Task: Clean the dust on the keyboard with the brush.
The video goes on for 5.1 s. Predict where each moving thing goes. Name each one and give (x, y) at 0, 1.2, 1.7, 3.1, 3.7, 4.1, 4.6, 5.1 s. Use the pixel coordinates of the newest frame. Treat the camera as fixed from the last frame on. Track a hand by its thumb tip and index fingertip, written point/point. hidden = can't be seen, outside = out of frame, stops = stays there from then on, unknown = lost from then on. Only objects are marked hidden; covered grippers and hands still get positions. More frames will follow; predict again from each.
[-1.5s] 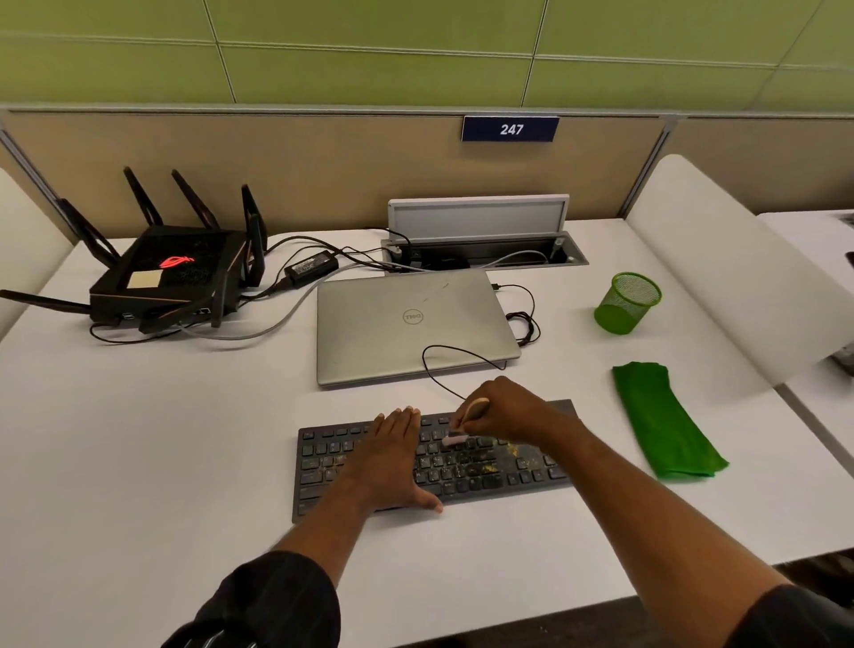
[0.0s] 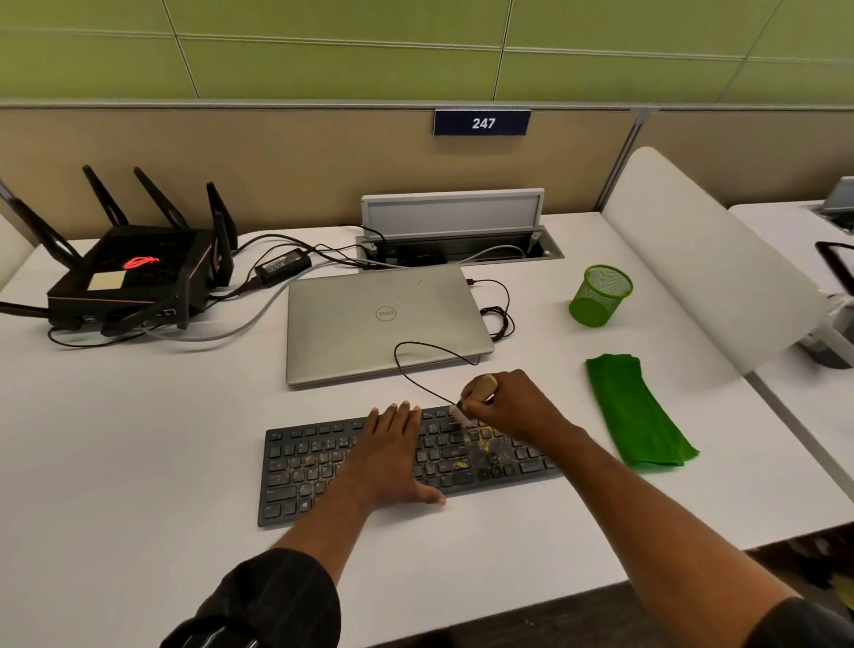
small wooden-handled brush: (472, 401) (463, 421) (465, 416) (460, 419) (457, 411) (456, 419) (444, 415) (442, 424)
left hand: (449, 492)/(418, 399) (448, 492)/(417, 400) (447, 492)/(417, 400) (446, 493)/(417, 401) (443, 495)/(415, 403) (428, 498)/(407, 404) (407, 503)/(399, 406) (400, 504)/(395, 409)
right hand: (469, 406)/(465, 408) (463, 426)/(453, 426) (465, 420)/(455, 422) (457, 425)/(454, 427) (451, 415)/(450, 417) (453, 425)/(449, 427) (439, 415)/(439, 422) (433, 427)/(436, 429)

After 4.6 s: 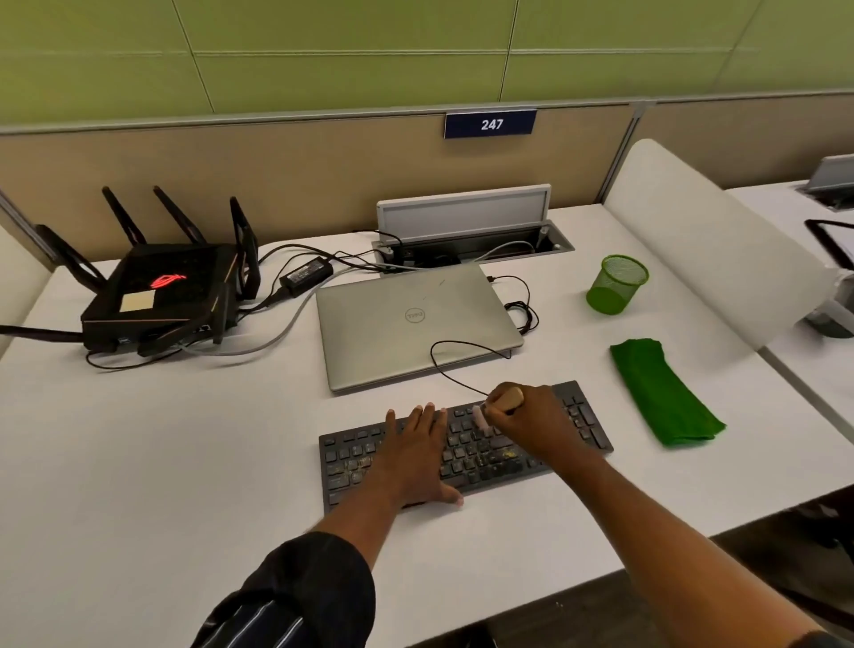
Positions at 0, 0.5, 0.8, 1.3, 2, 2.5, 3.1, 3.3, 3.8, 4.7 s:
small wooden-handled brush: (495, 408) (494, 416) (495, 414) (484, 413) (483, 413) (468, 417) (467, 415) (469, 421) (455, 427) (442, 425)
left hand: (464, 495)/(444, 403) (457, 496)/(441, 406) (457, 496)/(442, 406) (458, 498)/(440, 406) (459, 498)/(439, 405) (457, 497)/(433, 405) (455, 498)/(430, 406) (453, 499)/(429, 407) (445, 501)/(419, 408) (434, 503)/(409, 411)
right hand: (490, 408)/(490, 415) (485, 420)/(487, 421) (490, 418)/(491, 422) (477, 417)/(477, 420) (477, 417)/(477, 420) (461, 420)/(465, 423) (462, 420)/(465, 422) (463, 428)/(465, 430) (450, 432)/(452, 434) (436, 427)/(439, 430)

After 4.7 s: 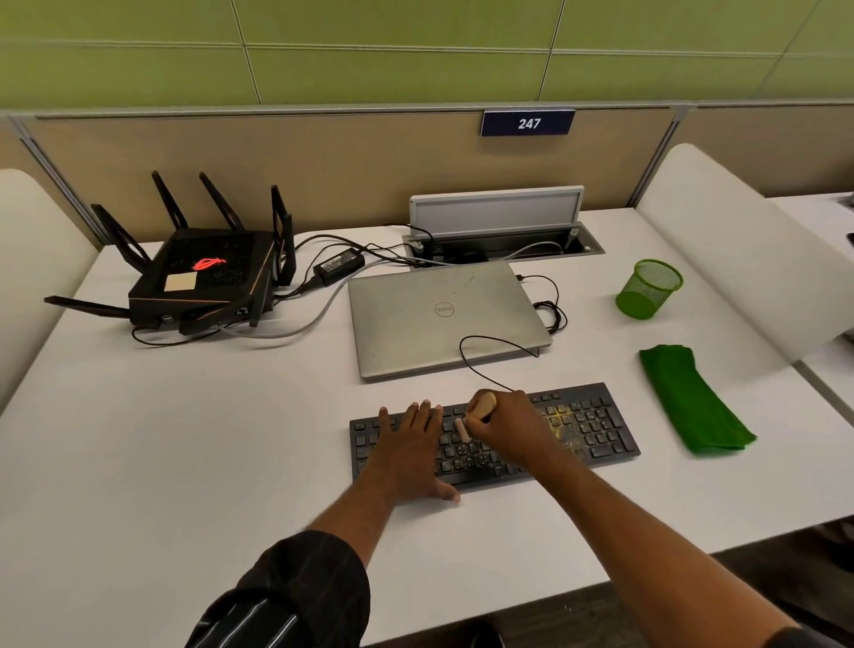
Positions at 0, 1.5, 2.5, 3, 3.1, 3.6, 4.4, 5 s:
small wooden-handled brush: (472, 417) (463, 412) (449, 422) (451, 418) (450, 421) (436, 422) (435, 423) (419, 424)
left hand: (460, 492)/(438, 402) (452, 491)/(425, 401) (446, 491)/(418, 401) (443, 493)/(415, 403) (444, 491)/(415, 403) (435, 492)/(406, 403) (429, 493)/(400, 403) (419, 499)/(391, 406)
right hand: (467, 418)/(469, 421) (459, 415)/(459, 417) (444, 428)/(445, 429) (444, 423)/(446, 423) (444, 424)/(446, 424) (431, 427)/(433, 427) (428, 428)/(429, 430) (415, 428)/(415, 430)

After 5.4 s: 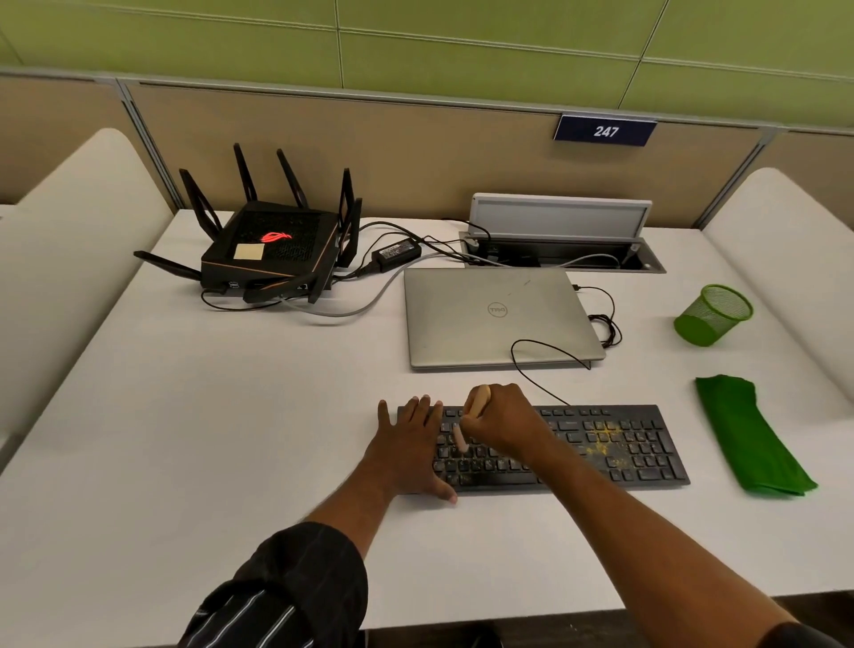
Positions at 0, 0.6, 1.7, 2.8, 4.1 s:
small wooden-handled brush: (470, 417) (463, 420) (458, 426) (444, 421) (427, 424)
left hand: (458, 494)/(436, 399) (456, 492)/(433, 396) (453, 493)/(429, 397) (432, 494)/(419, 396) (423, 497)/(407, 394)
right hand: (465, 419)/(465, 422) (458, 425)/(454, 425) (453, 427)/(453, 428) (438, 423)/(436, 425) (425, 426)/(418, 432)

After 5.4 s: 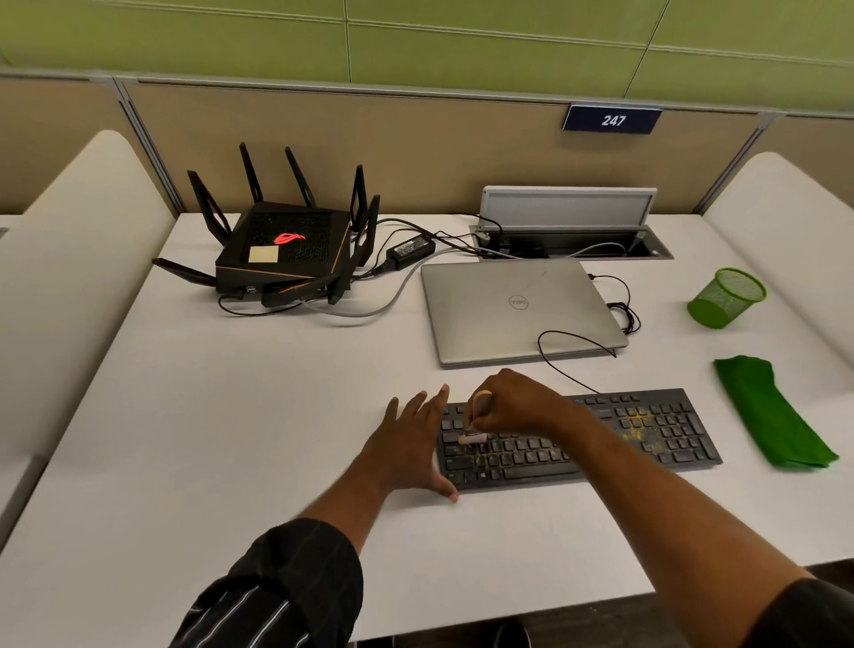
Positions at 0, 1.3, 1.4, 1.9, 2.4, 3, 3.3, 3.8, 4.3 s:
small wooden-handled brush: (476, 418) (499, 411) (496, 415) (515, 409) (533, 405) (562, 411) (589, 414) (607, 414) (623, 414)
left hand: (461, 495)/(445, 386) (484, 493)/(465, 389) (487, 493)/(468, 389) (501, 490)/(483, 387) (521, 487)/(500, 387) (549, 484)/(526, 386) (564, 484)/(538, 386) (587, 480)/(551, 385) (605, 479)/(566, 385)
right hand: (473, 425)/(467, 427) (497, 416)/(489, 417) (495, 420)/(489, 422) (513, 413)/(506, 415) (530, 407)/(527, 412) (563, 415)/(556, 418) (580, 414)/(590, 409) (600, 411)/(610, 412) (621, 416)/(618, 418)

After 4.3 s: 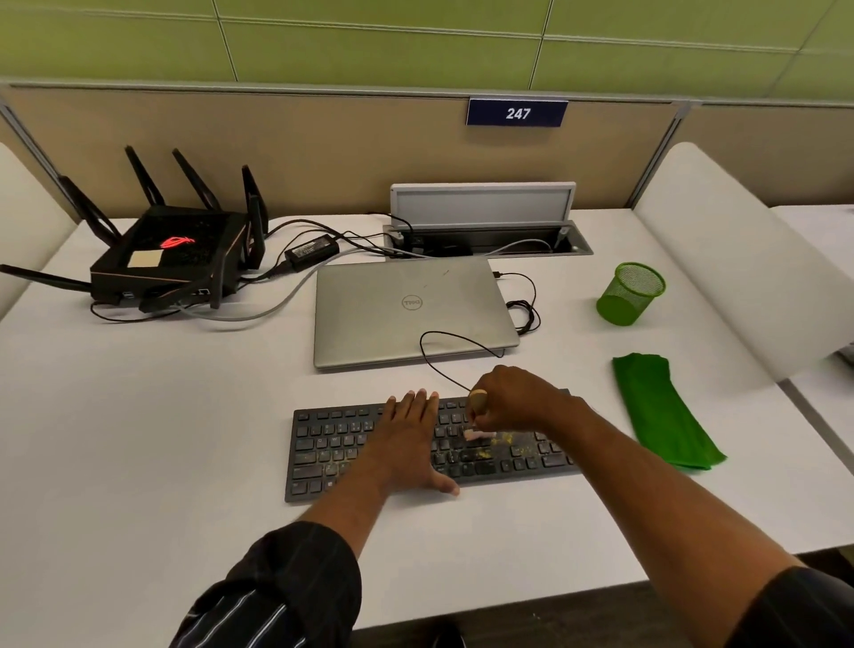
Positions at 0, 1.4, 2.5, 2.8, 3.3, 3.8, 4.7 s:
small wooden-handled brush: (478, 417) (495, 429) (494, 427) (480, 407) (476, 413) (472, 416) (460, 425)
left hand: (462, 486)/(435, 387) (477, 485)/(452, 388) (476, 488)/(452, 390) (474, 487)/(447, 391) (472, 486)/(443, 391) (469, 486)/(441, 392) (448, 487)/(424, 392)
right hand: (474, 420)/(473, 422) (493, 435)/(483, 433) (491, 430)/(481, 430) (472, 413)/(471, 412) (470, 416)/(470, 416) (466, 420)/(467, 422) (454, 429)/(456, 428)

